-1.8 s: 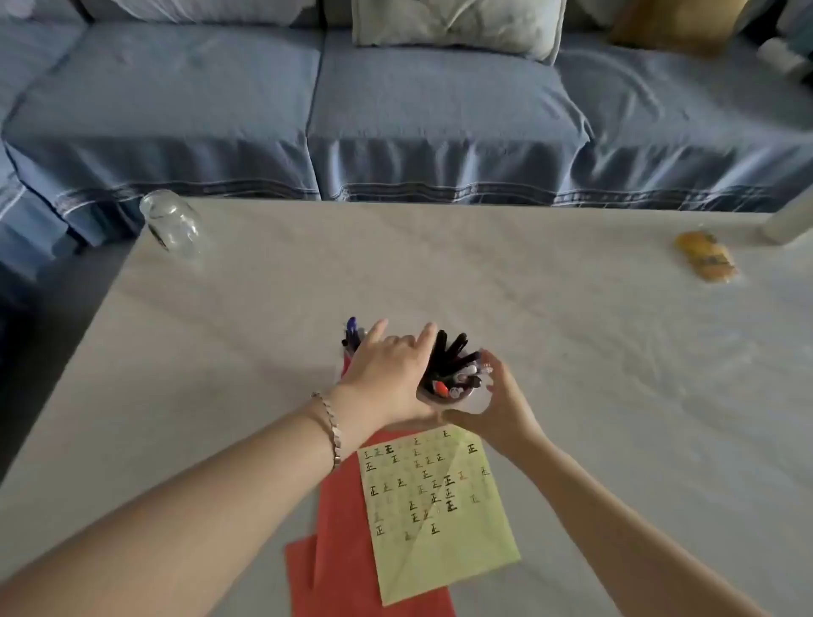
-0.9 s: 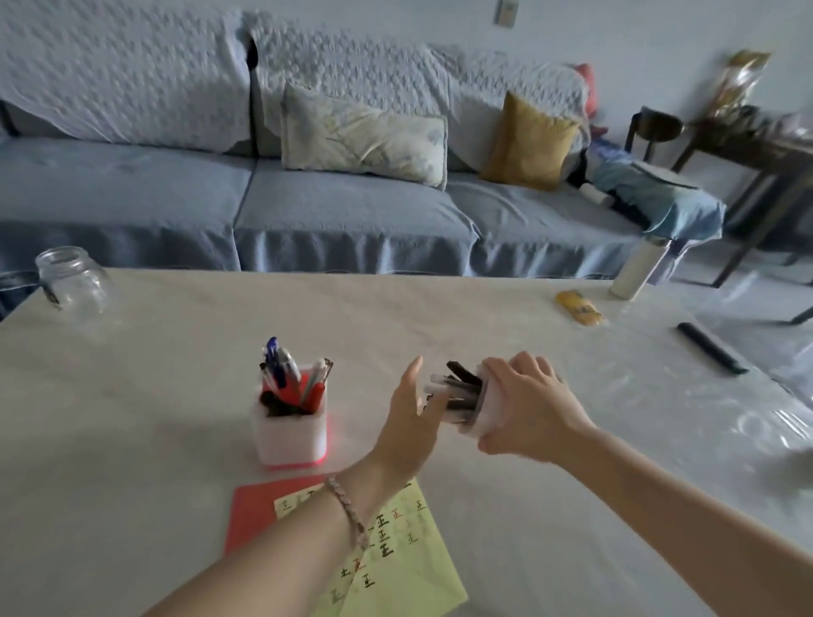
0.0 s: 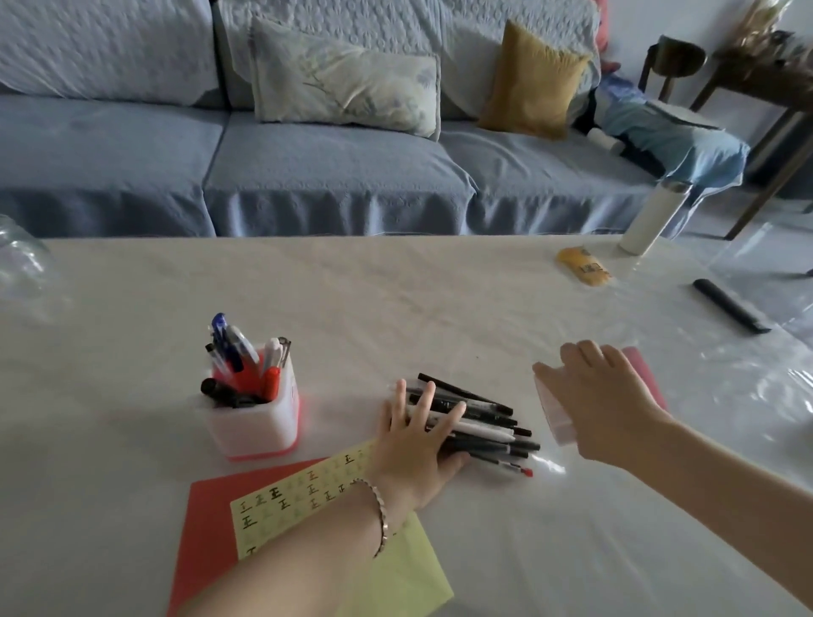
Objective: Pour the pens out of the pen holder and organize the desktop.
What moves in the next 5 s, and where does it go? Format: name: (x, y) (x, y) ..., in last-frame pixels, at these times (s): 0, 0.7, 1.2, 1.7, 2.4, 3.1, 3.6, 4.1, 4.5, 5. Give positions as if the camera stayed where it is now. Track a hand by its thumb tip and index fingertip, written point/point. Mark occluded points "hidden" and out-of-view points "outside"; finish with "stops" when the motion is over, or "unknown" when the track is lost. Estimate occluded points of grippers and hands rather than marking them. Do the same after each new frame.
round pink pen holder: (591, 394) (392, 381) (334, 391) stops
square white and red pen holder: (254, 410) (254, 410) (259, 407) (334, 422) (521, 405) (594, 414) (422, 461) (200, 409) (236, 391) (238, 391)
bunch of mostly black pens: (473, 426) (473, 448) stops
bunch of assorted pens: (244, 364) (244, 364) (247, 364) (301, 356) (448, 415) (462, 416) (463, 410) stops
slim dark blue pen: hidden hidden hidden hidden hidden hidden hidden (451, 494) (457, 488) (408, 554)
left hand: (472, 454)/(464, 396) (258, 425)/(175, 350) (273, 425)/(238, 360) (314, 496)/(297, 369) (476, 452)/(440, 386) (461, 468)/(463, 428) (436, 553)/(390, 384) (219, 439)/(155, 358) (234, 405)/(177, 343) (364, 551)/(376, 489)
right hand: (571, 423)/(528, 355) (373, 411)/(402, 342) (328, 429)/(373, 334) (292, 522)/(306, 361) (510, 435)/(474, 358) (602, 469)/(574, 364) (417, 570)/(436, 399) (413, 516)/(404, 469) (459, 487)/(449, 463) (415, 534)/(404, 536)

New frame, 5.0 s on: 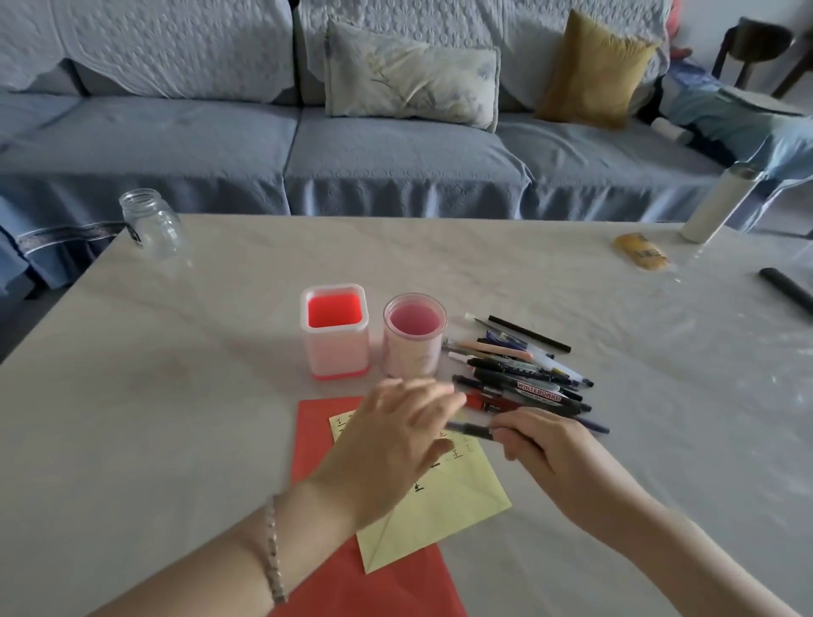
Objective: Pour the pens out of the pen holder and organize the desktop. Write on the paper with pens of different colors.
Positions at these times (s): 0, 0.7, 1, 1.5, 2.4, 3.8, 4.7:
yellow paper with written characters: (419, 481) (419, 481) (419, 481) (371, 478) (347, 465) stops
slim dark blue pen: (489, 433) (492, 445) (462, 484) (391, 521) (414, 458) (401, 460) (404, 458)
left hand: (451, 436)/(458, 397) (449, 480)/(448, 466) (311, 434)/(325, 422) (281, 440)/(291, 406) (361, 511)/(352, 446) (361, 514)/(349, 454) (361, 512)/(350, 453)
right hand: (492, 426)/(481, 431) (438, 413)/(440, 472) (420, 488)/(423, 453) (344, 549)/(378, 470) (382, 430)/(378, 455) (370, 450)/(382, 478) (372, 454)/(386, 479)

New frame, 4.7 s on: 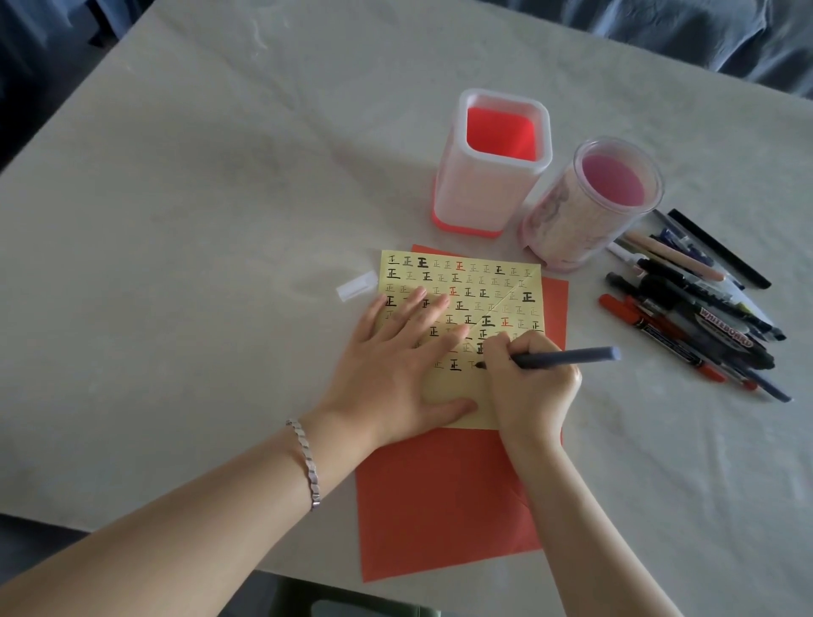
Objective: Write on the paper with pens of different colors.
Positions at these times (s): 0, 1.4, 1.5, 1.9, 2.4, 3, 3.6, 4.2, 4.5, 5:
slim dark blue pen: (550, 359) (607, 377) (622, 382) (658, 392) (752, 417) (715, 436) (603, 388) (368, 259) stops
translucent pen cap: (357, 286) hidden hidden (445, 324) (571, 384) (619, 439) (543, 397) (373, 316) (310, 286) (310, 286)
black whiteboard marker: (709, 322) (709, 322) (709, 322) (709, 322) (709, 322) (709, 322) (709, 322) (677, 316) (654, 333) (578, 364)
black marker cap: hidden hidden hidden hidden hidden hidden hidden (627, 291) (605, 305) (513, 368)
left hand: (477, 397)/(466, 326) (401, 298)/(395, 254) (363, 294)/(362, 270) (448, 312)/(446, 311) (611, 387)/(590, 371) (642, 449)/(610, 440) (551, 378)/(542, 398) (333, 272)/(329, 271) (453, 304)/(436, 250) (559, 390)/(535, 367)
right hand: (499, 338)/(506, 370) (529, 322)/(538, 360) (537, 325)/(547, 365) (577, 335)/(586, 376) (793, 359)/(683, 394) (673, 369)/(660, 431) (601, 376)/(586, 391) (698, 337)/(712, 317) (640, 346)/(651, 319) (604, 361)/(603, 360)

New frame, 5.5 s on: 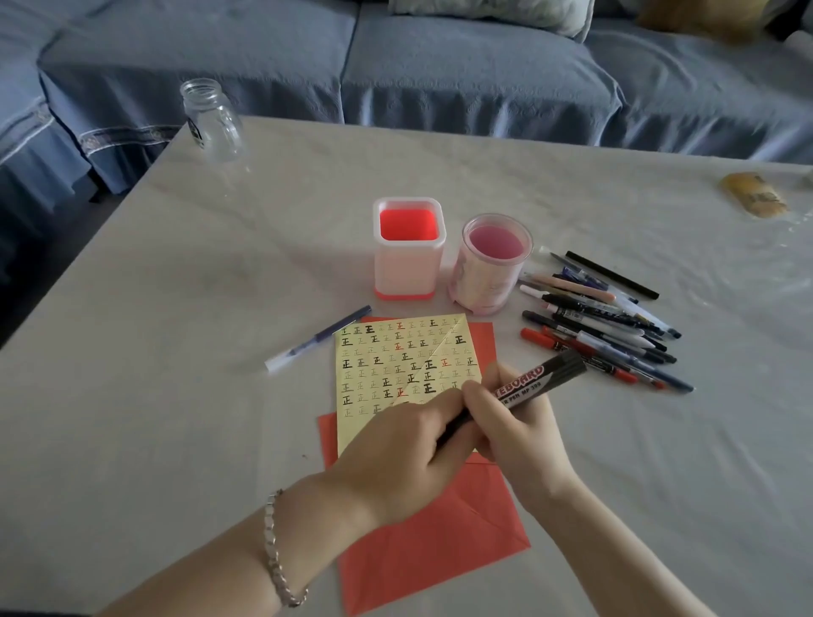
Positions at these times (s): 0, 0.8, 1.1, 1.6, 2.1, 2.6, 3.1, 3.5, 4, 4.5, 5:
black whiteboard marker: (518, 392) (520, 416) (538, 404) (512, 373) (498, 388) (491, 386) (494, 385) (496, 385) (493, 385) (491, 387) (517, 388)
black marker cap: (451, 430) (341, 398) (310, 390) stops
left hand: (486, 421)/(489, 413) (326, 386)/(332, 363) (415, 416)/(413, 372) (428, 426)/(423, 382) (435, 432)/(424, 381) (434, 432)/(423, 378) (433, 430)/(424, 378) stops
right hand: (459, 391)/(496, 412) (462, 400)/(475, 414) (489, 380)/(490, 399) (453, 349)/(471, 372) (459, 373)/(471, 397) (452, 371)/(465, 395) (457, 370)/(467, 393) (458, 375)/(468, 395) (455, 374)/(467, 395) (453, 378)/(467, 398) (475, 369)/(479, 388)

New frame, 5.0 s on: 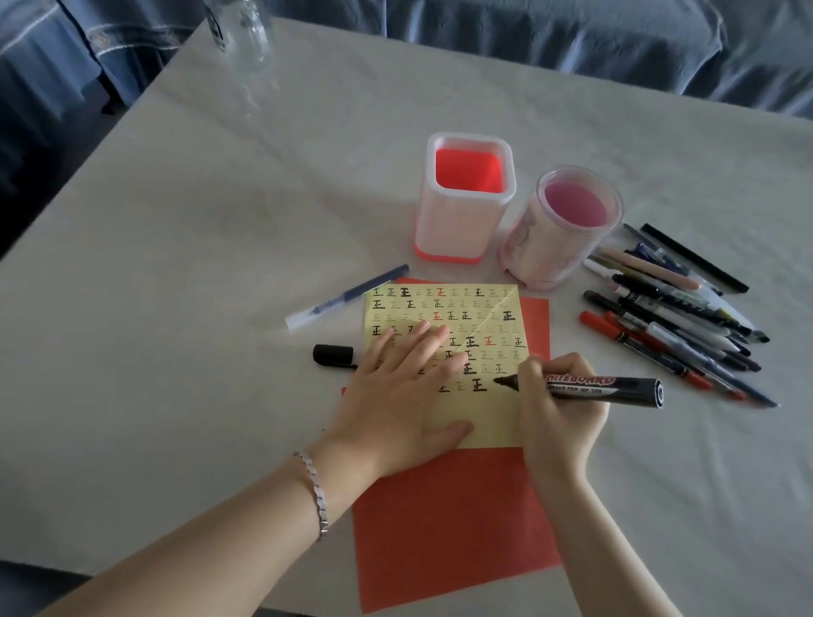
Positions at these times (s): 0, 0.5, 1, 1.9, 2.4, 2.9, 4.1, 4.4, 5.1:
black whiteboard marker: (581, 387) (604, 420) (619, 421) (630, 448) (665, 448) (406, 308) (363, 308) stops
black marker cap: (333, 355) (359, 361) (391, 369) (497, 442) (568, 468) hidden (308, 326) stops
slim dark blue pen with label: (714, 366) (714, 366) (714, 366) (714, 366) (714, 366) (687, 350) (607, 412) (611, 431) (619, 412)
left hand: (472, 419)/(465, 349) (359, 369)/(376, 337) (422, 378)/(410, 344) (520, 455)/(525, 431) (575, 460)/(568, 461) (382, 323)/(377, 316) (542, 427)/(543, 421) (551, 452)/(544, 449) (442, 389)/(444, 351)
right hand: (529, 355)/(534, 380) (538, 388)/(548, 405) (540, 384)/(550, 402) (646, 420)/(581, 439) (645, 425)/(656, 463) (693, 351)/(682, 327) (550, 357)/(571, 415) (553, 376)/(562, 429) (576, 372)/(558, 377)

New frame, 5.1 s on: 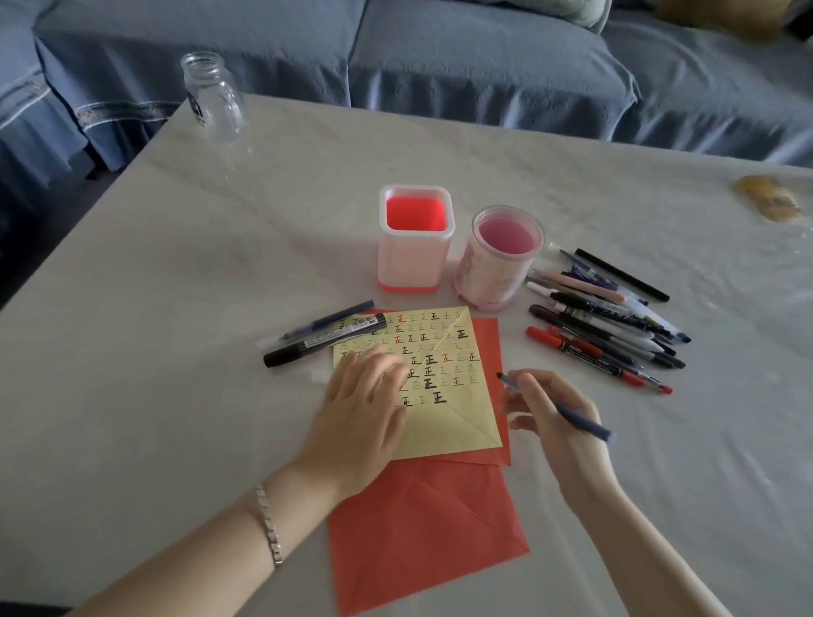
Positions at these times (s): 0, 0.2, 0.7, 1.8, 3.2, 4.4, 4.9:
slim dark blue pen with label: (555, 407) (553, 392) (519, 379) (514, 382) (516, 382) (529, 413) (545, 402)
translucent pen cap: hidden hidden (322, 378) (322, 378) (322, 378) hidden (420, 384)
left hand: (404, 401)/(405, 369) (451, 413)/(445, 364) (458, 413)/(450, 348) (461, 417)/(448, 348) (460, 416)/(447, 347) (324, 404)/(328, 390) (432, 378)/(456, 374)
right hand: (515, 375)/(499, 380) (513, 355)/(498, 370) (478, 353)/(483, 391) (476, 362)/(481, 392) (478, 370)/(487, 395) (465, 394)/(471, 409) (576, 362)/(483, 371)

